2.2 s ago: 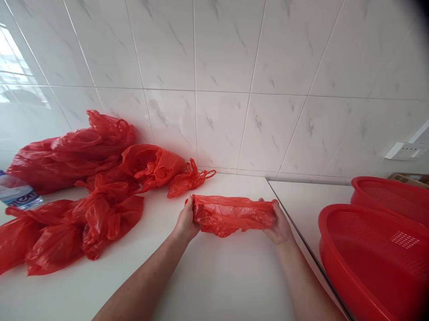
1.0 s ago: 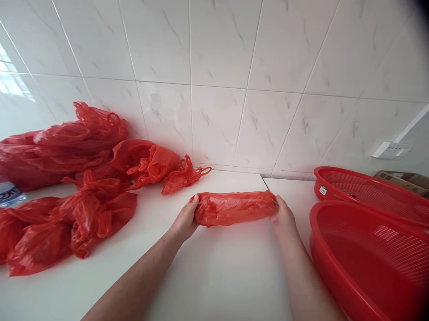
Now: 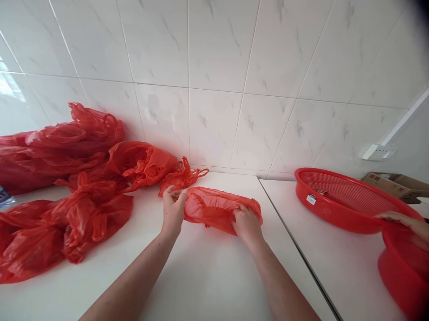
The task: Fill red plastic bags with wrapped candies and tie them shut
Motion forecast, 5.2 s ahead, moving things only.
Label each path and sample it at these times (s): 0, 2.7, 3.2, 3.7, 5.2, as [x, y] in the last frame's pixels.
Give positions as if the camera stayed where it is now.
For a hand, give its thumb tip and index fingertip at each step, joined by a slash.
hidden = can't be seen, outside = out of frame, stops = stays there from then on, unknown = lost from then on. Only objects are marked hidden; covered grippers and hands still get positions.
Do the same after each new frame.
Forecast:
red plastic bag: [220, 210] [220, 217] [220, 217] [228, 221] [226, 222]
handful of wrapped candies: hidden [341, 264] [359, 274] [271, 204] [225, 225]
left hand: [186, 191]/[179, 185] [209, 238]/[219, 236] [211, 240]/[219, 236] [213, 238]/[222, 239] [216, 241]/[223, 237]

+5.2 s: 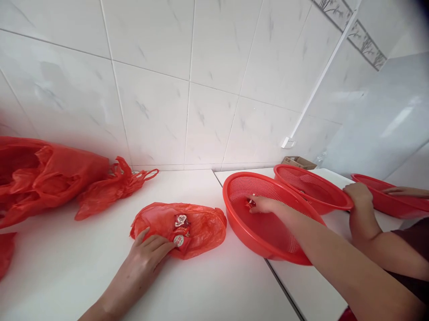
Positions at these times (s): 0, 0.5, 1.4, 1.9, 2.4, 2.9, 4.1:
red plastic bag: [181, 228] [181, 229] [182, 230] [176, 234] [181, 231] [161, 203] [154, 270]
handful of wrapped candies: hidden hidden [197, 203] [189, 228] [189, 228] hidden hidden
left hand: [170, 255]/[178, 247] [169, 255]/[179, 248] [165, 252]/[177, 251] [166, 249]/[166, 235] [145, 234]/[137, 214] [93, 188]/[87, 184] [145, 202]/[142, 187]

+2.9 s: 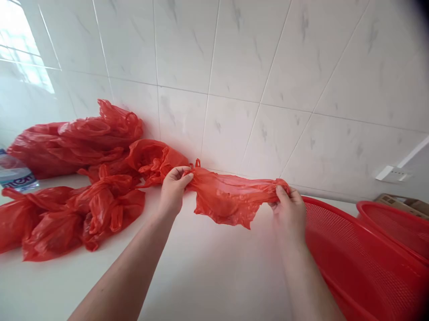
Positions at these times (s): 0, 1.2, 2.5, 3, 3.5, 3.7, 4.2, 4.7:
red plastic bag: [231, 198] [242, 235] [241, 243] [245, 234] [242, 253] [236, 241] [183, 193] [82, 206]
left hand: [196, 175]/[191, 172] [236, 192]/[235, 181] [234, 206]/[233, 207] [246, 271]/[242, 281] [251, 277]/[261, 222] [242, 267]/[253, 238] [177, 187]/[182, 191] [97, 189]/[89, 179]
right hand: [276, 186]/[277, 187] [242, 201]/[235, 187] [247, 201]/[238, 194] [244, 204]/[237, 201] [243, 205]/[242, 209] [238, 208]/[236, 210] stops

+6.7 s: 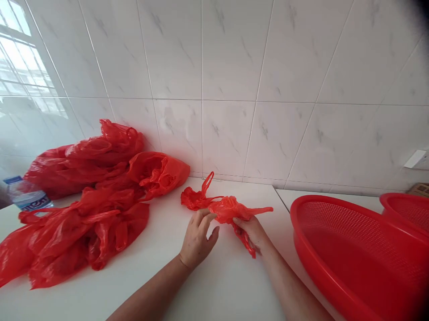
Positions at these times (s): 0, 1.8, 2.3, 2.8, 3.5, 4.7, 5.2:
red plastic bag: [235, 213] [220, 218] [237, 216] [238, 216] [233, 221] [218, 224] [229, 236]
left hand: [216, 228]/[219, 216] [188, 204]/[191, 205] [215, 234]/[216, 230] [196, 208]/[198, 216] unknown
right hand: [235, 217]/[236, 224] [252, 226]/[250, 229] [263, 209]/[264, 207] [263, 204]/[260, 210] [267, 209]/[257, 210] unknown

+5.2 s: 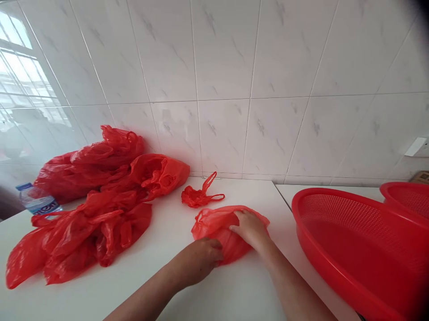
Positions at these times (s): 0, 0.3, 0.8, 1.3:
red plastic bag: [228, 230] [233, 232] [243, 233] [235, 231]
crumpled red plastic bag: [197, 196] [197, 196] [197, 196] [198, 184]
left hand: [214, 262]/[217, 272] [217, 244]/[223, 248] [212, 217]/[219, 216] [202, 204]/[199, 196]
right hand: [232, 227]/[233, 218] [237, 233]/[236, 218] [250, 221]/[244, 218] [229, 244]/[225, 236]

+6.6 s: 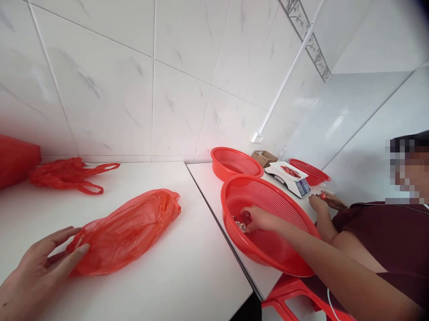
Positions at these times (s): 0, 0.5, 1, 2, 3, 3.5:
red plastic bag: hidden hidden [128, 233] [124, 238] [135, 222] [124, 217]
handful of wrapped candies: [243, 221] [238, 214] [232, 212] [119, 229] [128, 222] [115, 220]
right hand: [248, 233]/[242, 219] [241, 229]/[239, 218] [234, 221]/[234, 217] [129, 219]/[128, 199] [178, 199]/[176, 203] [182, 191]/[189, 201]

